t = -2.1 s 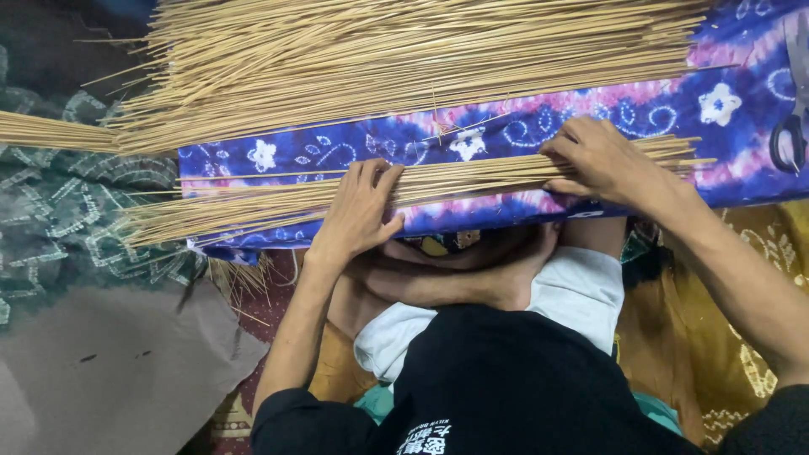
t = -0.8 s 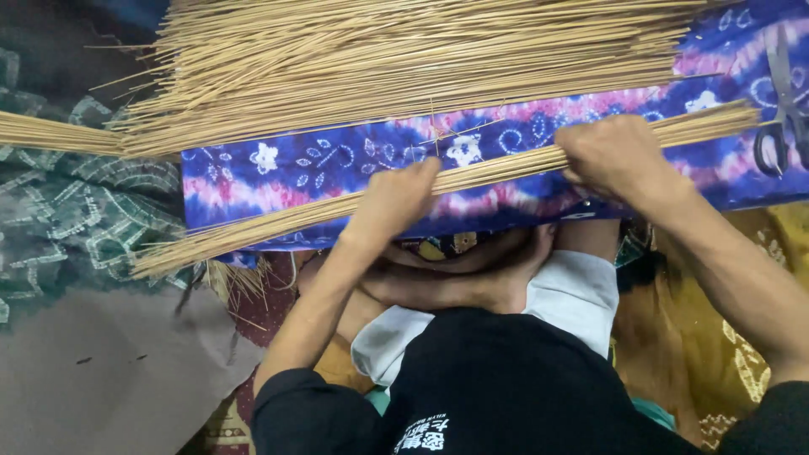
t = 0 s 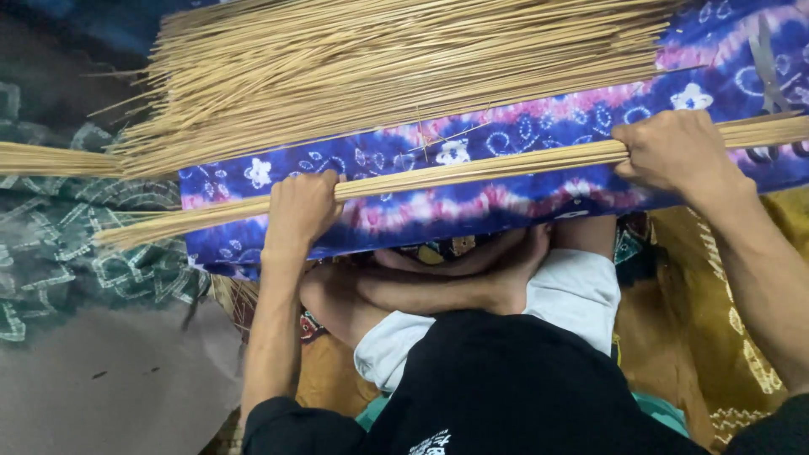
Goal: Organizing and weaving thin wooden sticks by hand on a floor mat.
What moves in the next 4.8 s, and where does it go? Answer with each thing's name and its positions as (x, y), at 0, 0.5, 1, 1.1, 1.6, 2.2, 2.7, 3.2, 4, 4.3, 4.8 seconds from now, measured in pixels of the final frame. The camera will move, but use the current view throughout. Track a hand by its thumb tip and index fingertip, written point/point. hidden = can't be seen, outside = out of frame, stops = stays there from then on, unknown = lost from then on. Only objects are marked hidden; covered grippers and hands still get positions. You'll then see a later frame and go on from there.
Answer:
small bundle of thin wooden sticks: (455, 173) (453, 185) (437, 181) (436, 181) (389, 208) (392, 203) (388, 203) (336, 209) (335, 208) (342, 203) (358, 207)
left hand: (341, 187)/(322, 192) (378, 213)/(367, 202) (360, 206)/(344, 199) (359, 206)/(342, 199) (460, 186)/(444, 178) (452, 177)/(445, 184) (471, 171)/(464, 179) (467, 180)/(460, 187) (465, 200)/(437, 180) (437, 183)/(419, 181) (427, 190)/(416, 190)
right hand: (631, 162)/(636, 146) (624, 160)/(628, 159) (633, 166)/(633, 144) (631, 160)/(632, 141) (585, 165)/(604, 154) (789, 89)/(670, 41) (689, 102)/(574, 121) (574, 183)/(585, 177) (602, 181)/(624, 184) (589, 167)/(582, 131) (546, 190)/(544, 218)

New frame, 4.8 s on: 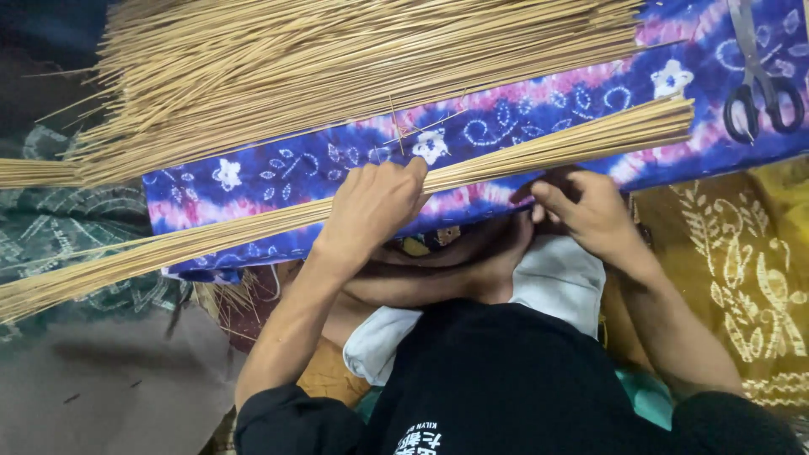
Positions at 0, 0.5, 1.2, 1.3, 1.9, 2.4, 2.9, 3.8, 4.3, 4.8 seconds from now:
small bundle of thin wooden sticks: (339, 206) (347, 201) (376, 193) (381, 192) (408, 181) (355, 188) (345, 195) (317, 206) (328, 210) (335, 212)
left hand: (410, 186)/(399, 186) (411, 174)/(402, 176) (418, 169)/(413, 170) (419, 170)/(414, 170) (471, 179)/(420, 169) (427, 164)/(376, 172) (436, 170)/(384, 173) (464, 155)/(457, 163) (476, 183)/(446, 179) (465, 173)/(447, 187)
right hand: (532, 184)/(531, 212) (512, 231)/(499, 243) (492, 170)/(483, 184) (491, 185)/(484, 198) (507, 169)/(504, 200) (691, 86)/(675, 115) (559, 162)/(619, 168) (554, 140)/(573, 152) (622, 183)/(604, 134) (699, 123)/(561, 73)

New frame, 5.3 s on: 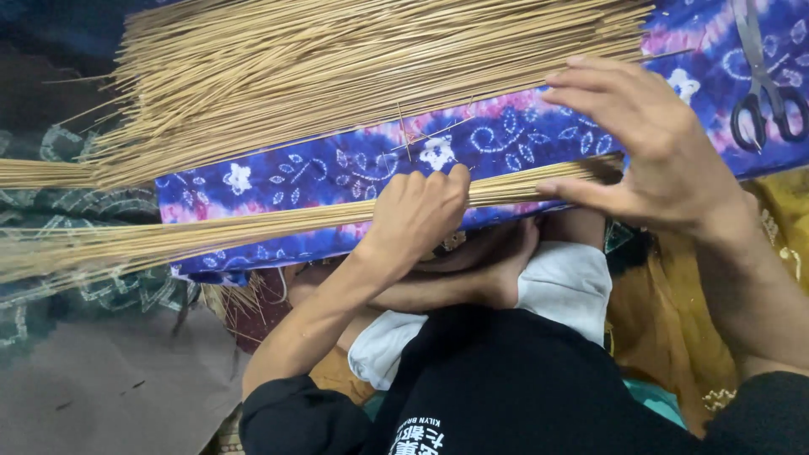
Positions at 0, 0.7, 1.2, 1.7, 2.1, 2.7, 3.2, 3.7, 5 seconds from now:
small bundle of thin wooden sticks: (310, 217) (304, 221) (315, 212) (317, 219) (310, 217) (309, 221) (303, 224) (302, 234) (333, 225)
left hand: (448, 180)/(442, 194) (438, 183)/(410, 182) (450, 205)/(443, 148) (470, 194)/(442, 181) (449, 172)/(443, 181) (499, 205)/(444, 200) (495, 196)/(442, 195) (495, 204)/(443, 198) (512, 187)/(461, 194)
right hand: (545, 185)/(549, 94) (561, 159)/(581, 148) (592, 176)/(626, 184) (585, 159)/(595, 152) (573, 153)/(603, 166) (570, 156)/(590, 166) (528, 180)/(535, 176) (536, 157)/(543, 174) outside/(698, 11)

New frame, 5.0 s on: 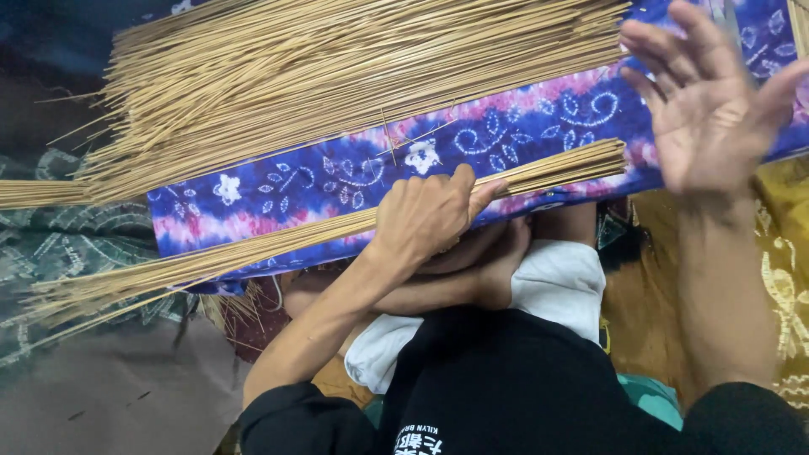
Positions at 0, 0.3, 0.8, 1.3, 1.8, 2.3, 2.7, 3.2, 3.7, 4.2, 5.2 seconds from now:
small bundle of thin wooden sticks: (324, 230) (314, 242) (304, 226) (333, 241) (324, 238) (310, 241) (310, 234) (320, 231) (320, 230) (335, 226) (336, 227)
left hand: (500, 187)/(451, 195) (511, 201)/(464, 208) (492, 201)/(445, 201) (511, 206)/(463, 210) (482, 200)/(439, 204) (502, 226)/(470, 169) (513, 222)/(458, 190) (491, 184)/(442, 189) (493, 187)/(449, 181) stops
right hand: (808, 81)/(679, 5) (650, 103)/(544, 92) (648, 116)/(523, 104) (647, 110)/(522, 110) (591, 167)/(559, 101) (562, 193)/(561, 166) (563, 186)/(572, 173) (661, 127)/(618, 80) (529, 185)/(561, 160) (516, 195)/(518, 195) (518, 190)/(522, 190)

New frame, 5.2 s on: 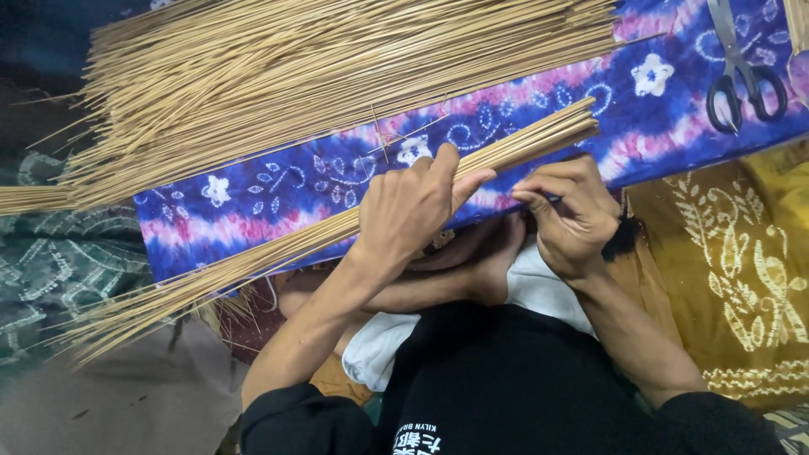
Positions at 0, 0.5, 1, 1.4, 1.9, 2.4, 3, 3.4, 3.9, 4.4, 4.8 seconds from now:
small bundle of thin wooden sticks: (329, 229) (307, 241) (331, 234) (329, 233) (330, 232) (329, 233) (330, 234) (315, 237) (319, 229) (337, 237) (316, 244)
left hand: (488, 178)/(444, 174) (472, 175)/(428, 180) (479, 185)/(435, 186) (480, 188)/(436, 187) (480, 188)/(436, 187) (481, 190)/(436, 186) (477, 189)/(433, 183) (494, 193)/(444, 193) (498, 177)/(479, 174) (528, 222)/(477, 200) (534, 203)/(484, 189)
right hand: (513, 186)/(517, 187) (537, 171)/(596, 67) (606, 131)/(602, 115) (595, 140)/(600, 134) (623, 125)/(602, 117) (593, 138)/(596, 131) (628, 89)/(623, 119) (563, 152)/(560, 148) (567, 178)/(574, 158) (580, 167)/(583, 165) (574, 179)/(590, 166)

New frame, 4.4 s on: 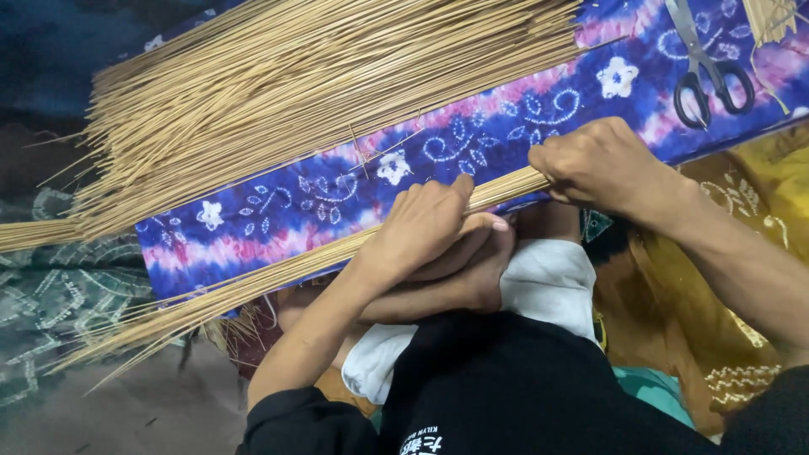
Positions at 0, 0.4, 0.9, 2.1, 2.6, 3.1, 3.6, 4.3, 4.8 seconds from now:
small bundle of thin wooden sticks: (322, 255) (302, 264) (302, 257) (292, 252) (305, 246) (327, 240) (327, 230) stops
left hand: (501, 226)/(455, 208) (507, 206)/(459, 197) (486, 197)/(451, 202) (469, 194)/(449, 213) (469, 198)/(447, 219) (497, 206)/(459, 187) (483, 187)/(443, 180) (469, 209)/(446, 204) (479, 212)/(447, 206)
right hand: (555, 166)/(557, 164) (550, 178)/(563, 164) (645, 96)/(594, 11) (580, 109)/(474, 107) (615, 90)/(491, 104) (510, 157)/(532, 161) (531, 151)/(528, 160) (536, 174)/(536, 151) (540, 172)/(534, 138)

